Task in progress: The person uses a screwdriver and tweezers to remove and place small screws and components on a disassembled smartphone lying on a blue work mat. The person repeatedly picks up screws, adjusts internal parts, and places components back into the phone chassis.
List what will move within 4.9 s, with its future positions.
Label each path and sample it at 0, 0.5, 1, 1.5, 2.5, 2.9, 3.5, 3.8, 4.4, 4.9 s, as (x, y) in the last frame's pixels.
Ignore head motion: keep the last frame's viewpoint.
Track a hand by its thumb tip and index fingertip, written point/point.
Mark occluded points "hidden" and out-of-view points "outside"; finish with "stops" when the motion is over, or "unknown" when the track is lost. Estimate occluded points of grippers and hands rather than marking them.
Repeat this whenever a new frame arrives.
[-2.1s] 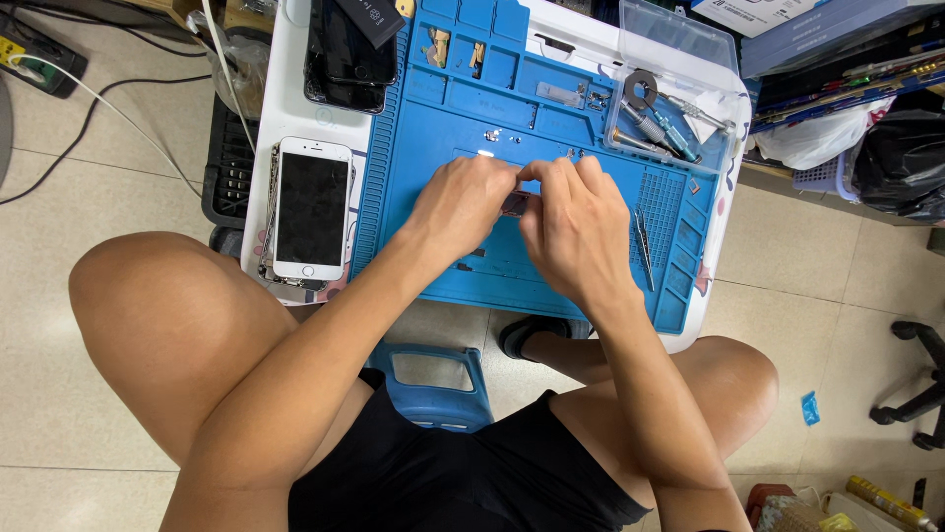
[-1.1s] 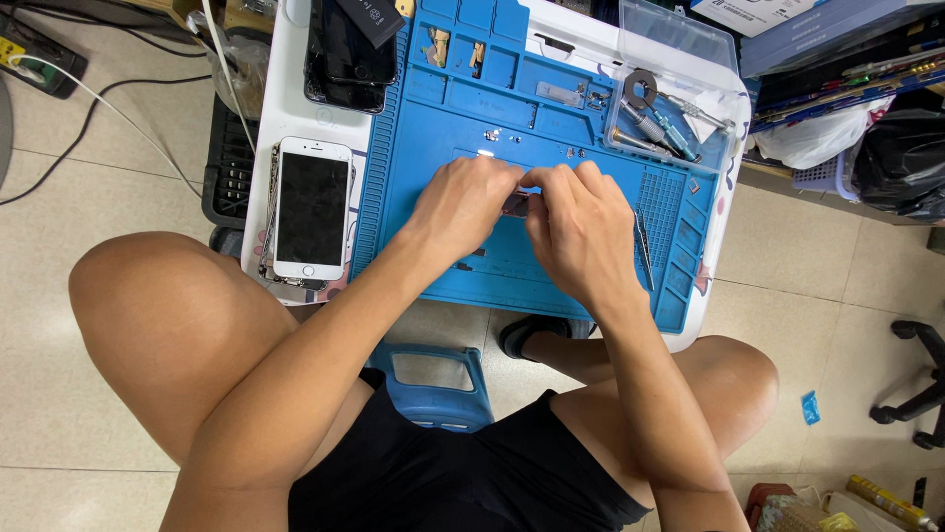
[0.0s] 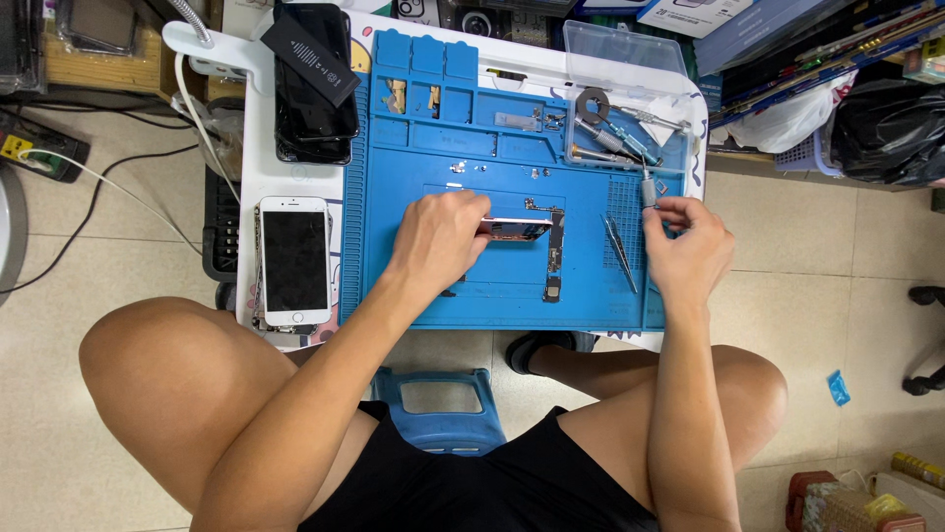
silver precision screwdriver: (648, 194) (640, 202) (640, 202) (669, 203) stops
metal tweezers: (620, 254) (613, 233) (653, 241) (693, 221) (696, 232) (644, 261) (544, 265) (536, 262) stops
right hand: (649, 213)/(656, 206) (615, 241)/(627, 237) (644, 228)/(647, 225) (659, 211)/(671, 212) (706, 232)/(694, 223) (624, 244)/(634, 236) (516, 250)/(521, 253) stops

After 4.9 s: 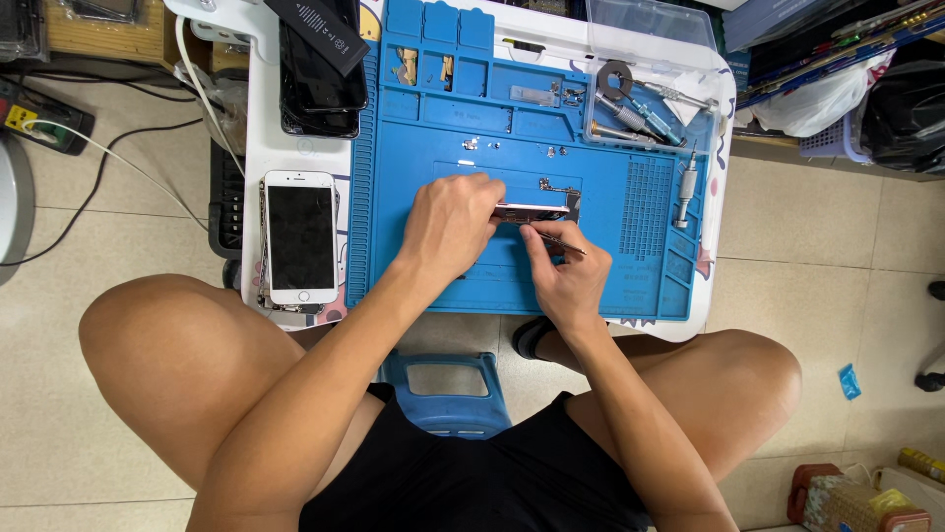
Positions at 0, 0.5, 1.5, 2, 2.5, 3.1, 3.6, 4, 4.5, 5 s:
metal tweezers: (552, 241) (553, 250) (600, 140) (590, 137) stops
right hand: (527, 226)/(531, 228) (529, 237)/(530, 238) (574, 123)/(577, 125) stops

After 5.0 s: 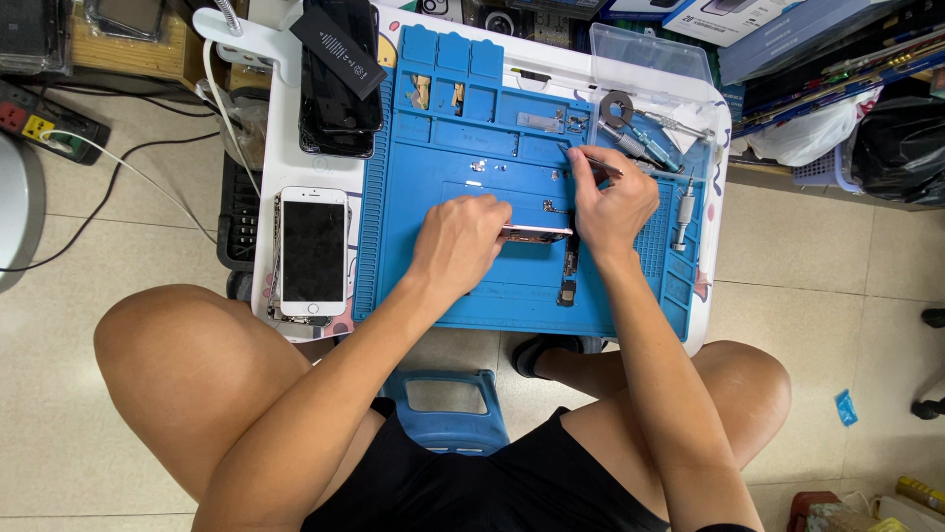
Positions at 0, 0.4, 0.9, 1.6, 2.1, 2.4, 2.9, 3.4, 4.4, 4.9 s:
metal tweezers: (594, 163) (596, 163) (622, 263) (540, 263) (535, 264) (535, 263) (535, 261) (535, 273) (540, 274) (543, 273)
left hand: (495, 236)/(497, 232) (493, 235)/(499, 231) (480, 226)/(499, 225) (482, 220)/(504, 223) (483, 222)/(503, 224) (482, 224)/(503, 223) (481, 225)/(503, 223) (483, 222)/(498, 230) (492, 254)/(504, 224) (485, 249)/(503, 225)
right hand: (575, 148)/(578, 150) (577, 148)/(581, 149) (580, 257)/(591, 241) (520, 255)/(520, 247) (518, 257)/(517, 248) (518, 254)/(517, 248) (519, 253)/(518, 247) (525, 269)/(518, 264) stops

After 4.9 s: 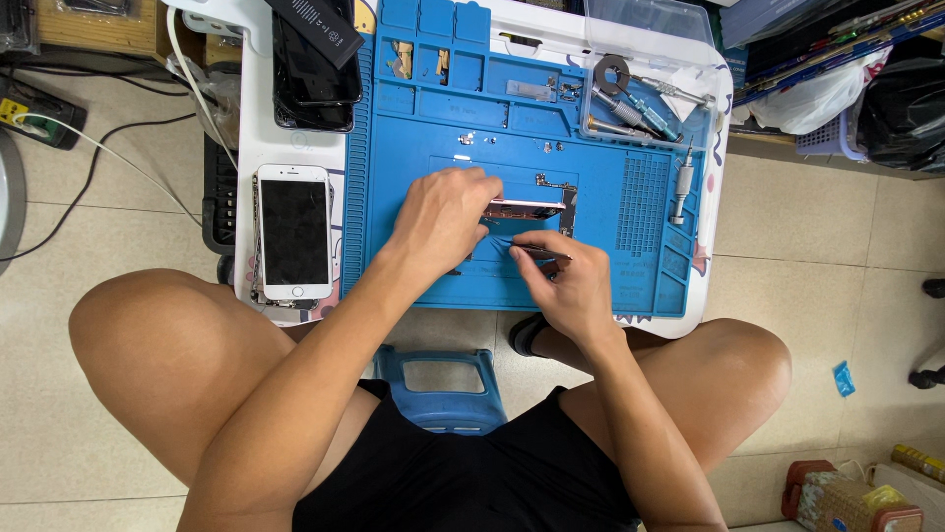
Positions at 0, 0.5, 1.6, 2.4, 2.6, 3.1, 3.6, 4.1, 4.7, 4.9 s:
metal tweezers: (533, 250) (524, 249) (630, 146) (596, 130) (600, 131) (597, 131) (594, 243) (524, 234) stops
right hand: (519, 248)/(514, 241) (514, 247)/(507, 242) (605, 143)/(604, 136) (578, 122)/(577, 118) (580, 126)/(579, 125) (577, 124)/(577, 123) (555, 235)/(558, 238) (513, 229)/(510, 228) stops

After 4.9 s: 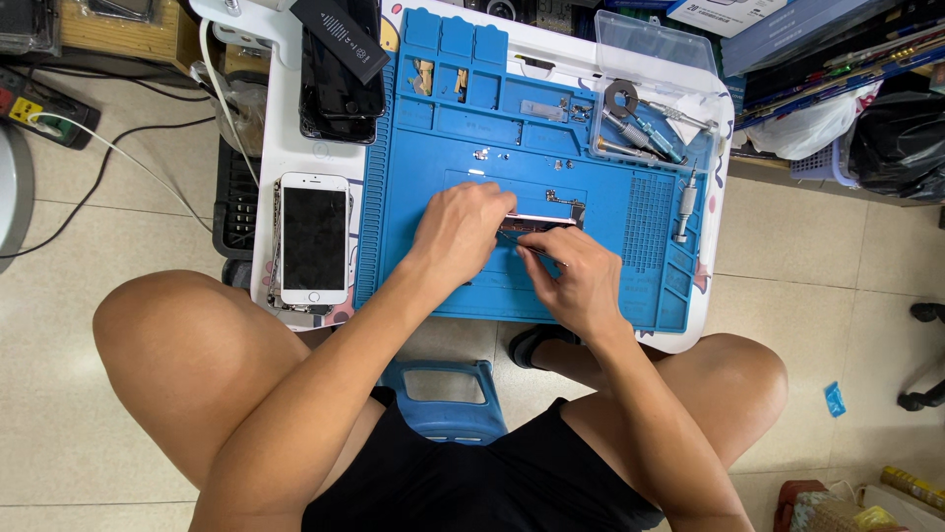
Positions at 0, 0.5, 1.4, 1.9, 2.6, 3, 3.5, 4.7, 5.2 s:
pink phone chassis: (520, 225) (521, 225) (520, 224) (521, 224) (522, 224) (522, 226) (522, 224) (521, 225) (547, 203)
metal tweezers: (533, 250) (537, 253) (586, 245) (543, 250) (571, 255) (595, 123) (571, 108) (572, 236) (622, 250)
left hand: (482, 232)/(502, 216) (481, 233)/(503, 215) (488, 233)/(504, 215) (485, 233)/(502, 216) (483, 230)/(504, 214) (485, 236)/(504, 215) (490, 229)/(495, 222) (478, 223)/(514, 209) (557, 238)/(542, 199)
right hand: (527, 246)/(521, 243) (530, 251)/(524, 250) (560, 245)/(559, 242) (530, 244)/(526, 243) (550, 254)/(544, 252) (575, 123)/(572, 121) (554, 118)/(550, 116) (555, 224)/(545, 228) (586, 234)/(604, 232)

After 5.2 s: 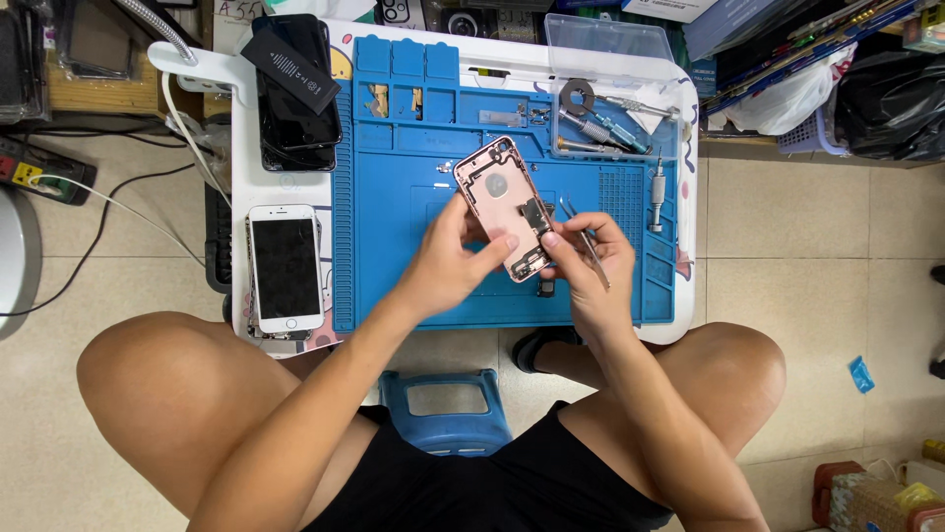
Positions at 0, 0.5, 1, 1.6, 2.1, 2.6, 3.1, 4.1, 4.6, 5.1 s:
pink phone chassis: (505, 208) (474, 208) (477, 202) (484, 228) (486, 232) (474, 229) (449, 228) stops
silver precision screwdriver: (657, 195) (657, 195) (657, 195) (658, 188) (656, 180) (514, 241) (469, 223) (473, 222) (469, 219) hidden
metal tweezers: (586, 247) (594, 226) (615, 229) (615, 245) stops
left hand: (515, 242)/(500, 205) (493, 218)/(476, 197) (465, 219)/(475, 204) (460, 234)/(475, 229) (448, 234)/(473, 228) (435, 233)/(462, 218) (430, 239)/(456, 210) (430, 239)/(456, 212) (430, 238)/(453, 220) (429, 233)/(437, 239)
right hand: (548, 234)/(567, 230) (546, 295)/(568, 199) (617, 244)/(626, 232) (657, 203)/(671, 204) (653, 189)/(655, 179) (509, 229)/(508, 242) (457, 219)/(467, 225) (462, 218)/(468, 223) (458, 219)/(461, 216) (455, 215)/(446, 208)

